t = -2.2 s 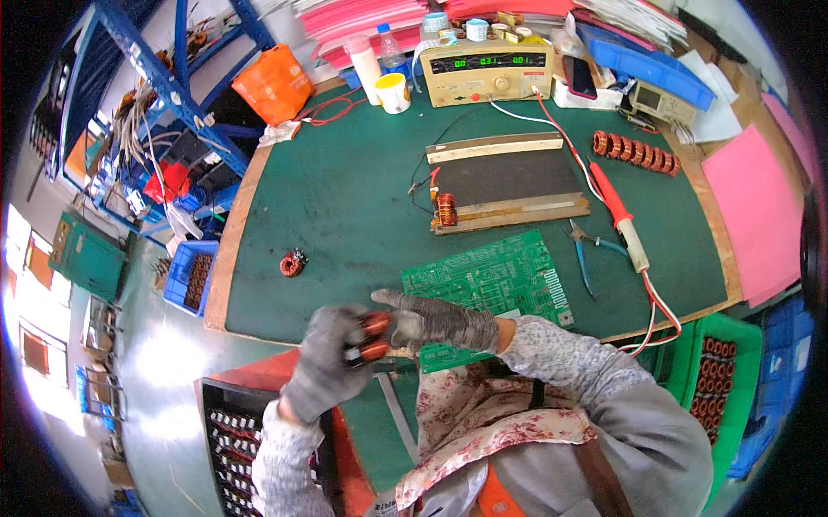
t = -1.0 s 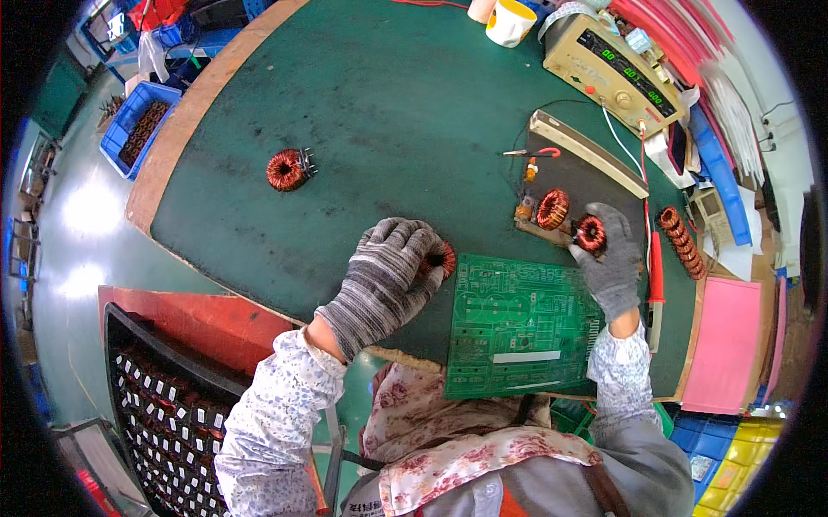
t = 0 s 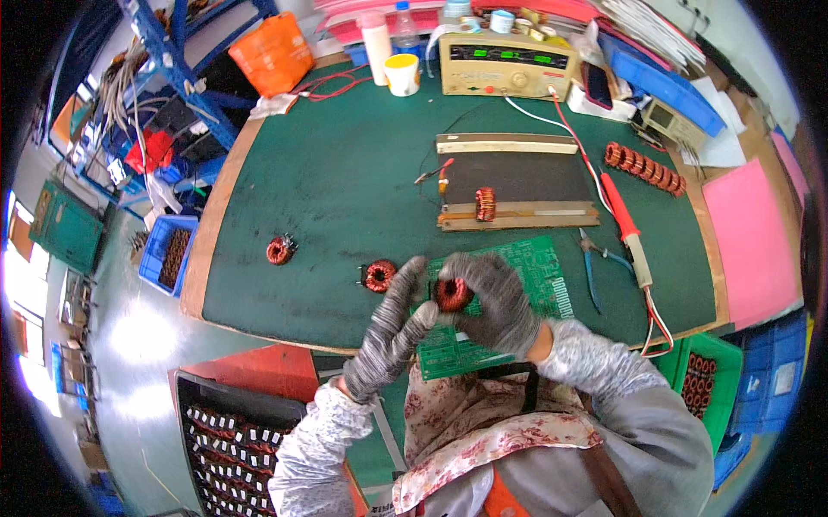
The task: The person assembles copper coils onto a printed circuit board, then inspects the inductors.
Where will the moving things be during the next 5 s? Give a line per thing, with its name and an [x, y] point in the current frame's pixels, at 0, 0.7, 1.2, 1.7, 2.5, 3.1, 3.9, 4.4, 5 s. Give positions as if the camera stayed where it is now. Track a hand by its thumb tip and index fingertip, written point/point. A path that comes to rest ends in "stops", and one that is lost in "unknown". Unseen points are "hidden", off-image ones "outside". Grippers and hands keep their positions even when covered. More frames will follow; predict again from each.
copper toroidal coil: [452, 292] [489, 356] [495, 386] [448, 419] [408, 462] [408, 460] [425, 452] [425, 447] [426, 445]
blue-handled cutting pliers: [593, 256] [587, 255] [587, 288] [496, 382] [435, 426] [433, 427] [449, 429] [464, 408] [457, 426]
left hand: [432, 313]/[424, 268] [495, 374]/[486, 330] [493, 418]/[478, 352] [425, 435]/[448, 382] [412, 470]/[408, 418] [416, 466]/[400, 407] [449, 451]/[429, 424] stops
right hand: [447, 312]/[448, 272] [571, 278]/[599, 243] [588, 302]/[565, 294] [502, 396]/[486, 353] [466, 430]/[426, 415] [462, 431]/[423, 414] [476, 424]/[446, 409] [468, 422]/[457, 405] [480, 426]/[452, 404]

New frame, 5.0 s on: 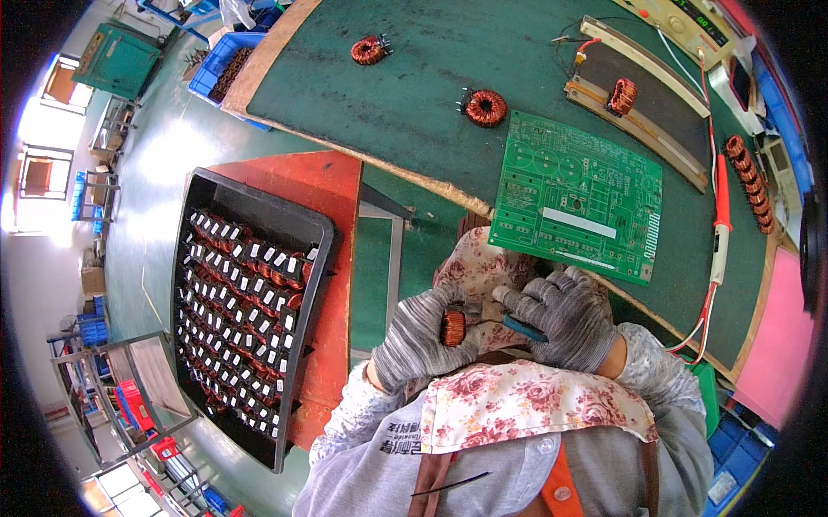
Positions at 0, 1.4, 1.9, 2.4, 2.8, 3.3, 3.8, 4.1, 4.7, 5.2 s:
copper toroidal coil: [454, 326] [457, 332] [457, 331] [457, 330] [464, 321] [542, 279] [632, 215] [651, 132] [622, 107] [615, 93]
copper toroidal coil: [484, 107] [484, 107] [484, 107] [484, 107] [484, 107] [484, 107] [484, 107] [478, 110] [482, 109] [503, 148]
blue-handled cutting pliers: [505, 318] [517, 311] [534, 298] [532, 312] [595, 245] [691, 242] stops
left hand: [480, 339]/[465, 304] [477, 352]/[478, 274] [470, 345]/[480, 272] [476, 343]/[468, 265] [463, 324]/[482, 258] [544, 305]/[555, 239] [526, 230]/[532, 171] [477, 140]/[480, 87] [468, 109]/[480, 95] [450, 128]/[520, 127]
right hand: [519, 329]/[504, 289] [526, 331]/[501, 287] [526, 324]/[514, 279] [541, 323]/[517, 286] [579, 272]/[586, 224] [580, 280]/[564, 233] [651, 222]/[621, 181] [644, 143]/[651, 107] [611, 122]/[618, 84] [607, 120]/[628, 77]

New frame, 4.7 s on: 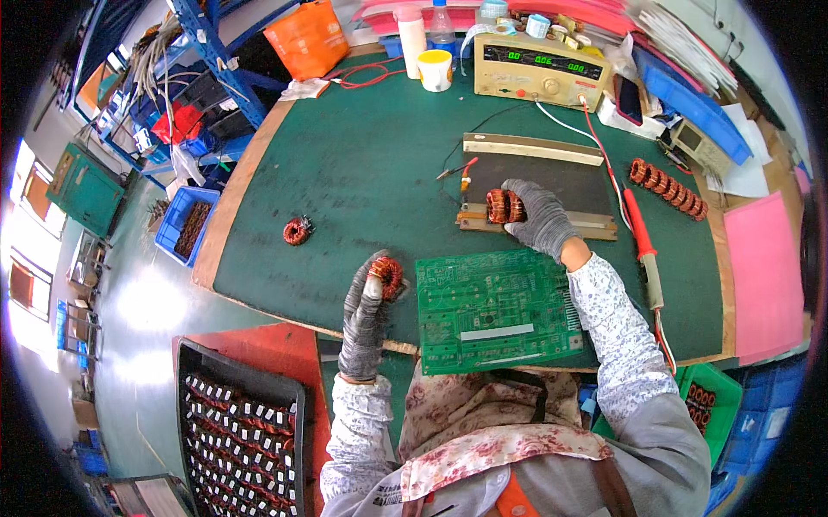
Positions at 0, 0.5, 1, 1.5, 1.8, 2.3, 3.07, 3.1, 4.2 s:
copper toroidal coil: [515, 207] [497, 206] stops
copper toroidal coil: [386, 275] [402, 308] [469, 333] [520, 278] [527, 208] [515, 207] stops
left hand: [374, 281]/[385, 257] [361, 305]/[417, 281] [478, 367]/[448, 291] [463, 354]/[437, 299] [429, 376]/[421, 344] [383, 417]/[368, 389] [297, 399]/[287, 381] [295, 401]/[283, 383] [298, 460]/[279, 462]
right hand: [510, 225]/[506, 187] [499, 232]/[504, 186] [480, 363]/[459, 290] [502, 291]/[508, 238] [520, 222]/[520, 180] [549, 272]/[547, 216] [513, 331]/[498, 300] [514, 332]/[500, 300] [502, 348]/[490, 322]

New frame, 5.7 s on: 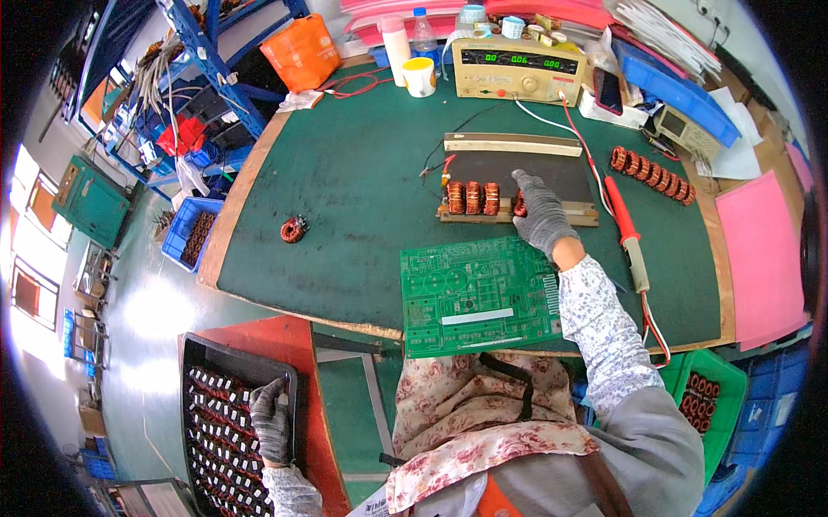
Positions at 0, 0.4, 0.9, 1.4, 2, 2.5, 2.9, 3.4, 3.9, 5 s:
copper toroidal coil: hidden hidden [283, 391] [281, 396] [429, 371] [559, 227] [526, 203] stops
copper toroidal coil: hidden hidden hidden hidden hidden hidden hidden [262, 401] [261, 397] [416, 378]
left hand: [286, 400]/[281, 386] [300, 398]/[285, 385] [299, 397]/[280, 389] [292, 396]/[270, 382] [389, 402]/[360, 365] [276, 406]/[275, 397] [289, 409]/[286, 406] [301, 409]/[289, 401] [288, 412]/[280, 414] [300, 407]/[287, 396]
right hand: [518, 217]/[517, 175] [516, 223]/[520, 176] [520, 223]/[523, 177] [524, 264]/[522, 229] [478, 350]/[426, 344] [550, 243]/[558, 193] [522, 220]/[520, 171] [559, 270]/[559, 230] [584, 268]/[585, 250] [422, 354]/[410, 373]

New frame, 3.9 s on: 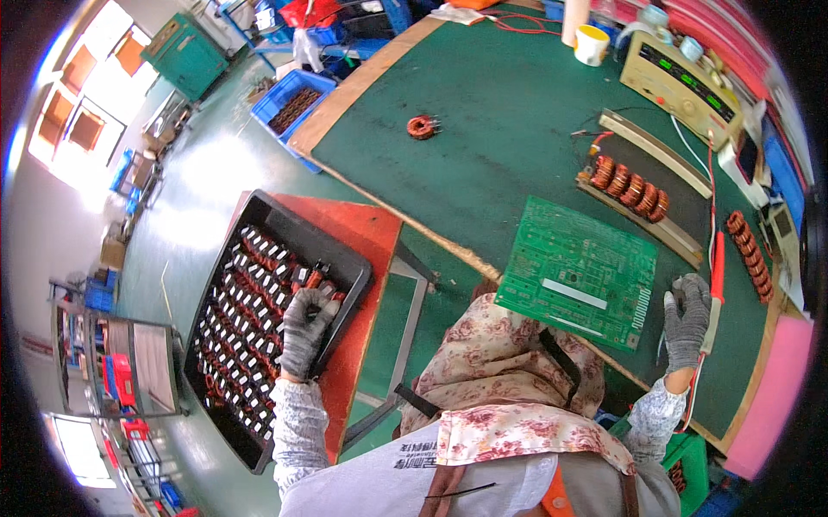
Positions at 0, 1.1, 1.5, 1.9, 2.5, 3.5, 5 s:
copper toroidal coil: [314, 282] [508, 328] [684, 272] [667, 245] [674, 258] [669, 217] [669, 217]
copper toroidal coil: hidden hidden hidden hidden hidden [539, 327] [679, 226]
left hand: [335, 307]/[326, 306] [359, 308]/[350, 291] [331, 303]/[331, 291] [327, 297]/[334, 287] [325, 293]/[325, 290] [493, 287]/[509, 300] [313, 292]/[306, 261]
right hand: [670, 300]/[679, 284] [521, 305]/[495, 319] [668, 261]/[675, 255] [648, 249]/[665, 241] [653, 265]/[676, 242] [536, 333]/[538, 268] [610, 437]/[646, 411]

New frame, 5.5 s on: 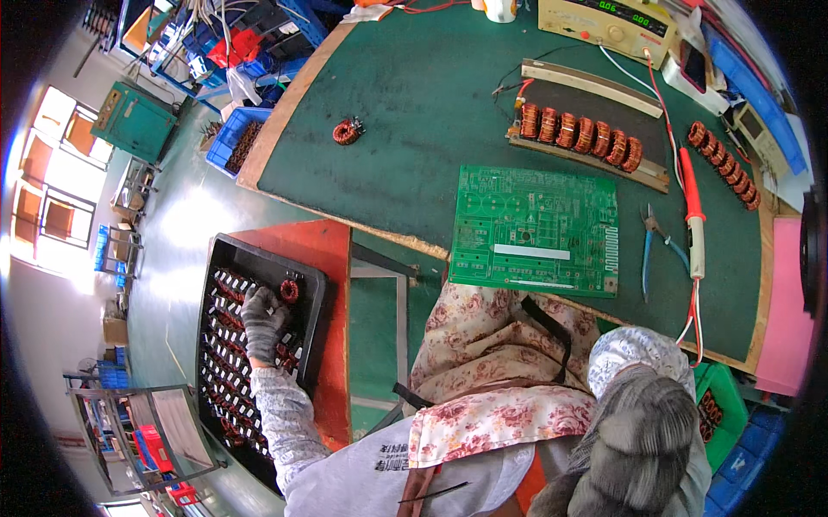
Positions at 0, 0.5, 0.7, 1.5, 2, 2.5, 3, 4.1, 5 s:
copper toroidal coil: hidden [452, 299] [597, 251] [646, 163] stops
copper toroidal coil: hidden hidden hidden hidden [537, 255] [657, 168] [667, 172] stops
red and white test probe: [693, 211] [693, 211] [693, 211] [693, 211] [693, 211] [693, 211] [691, 207] [677, 265] [673, 262]
left hand: [278, 307]/[271, 302] [445, 344]/[441, 315] [332, 290]/[313, 260] [280, 292]/[262, 265] [513, 277]/[495, 211] [484, 239]/[474, 197] [479, 237]/[475, 202] [480, 235]/[475, 204] [452, 231]/[477, 230]
right hand: [555, 392]/[584, 357] [473, 317]/[438, 289] [621, 261]/[586, 236] [632, 188]/[647, 138] [525, 276]/[510, 225] [650, 183]/[648, 143] [676, 237]/[699, 211] [664, 307]/[684, 278] [654, 288]/[670, 266]

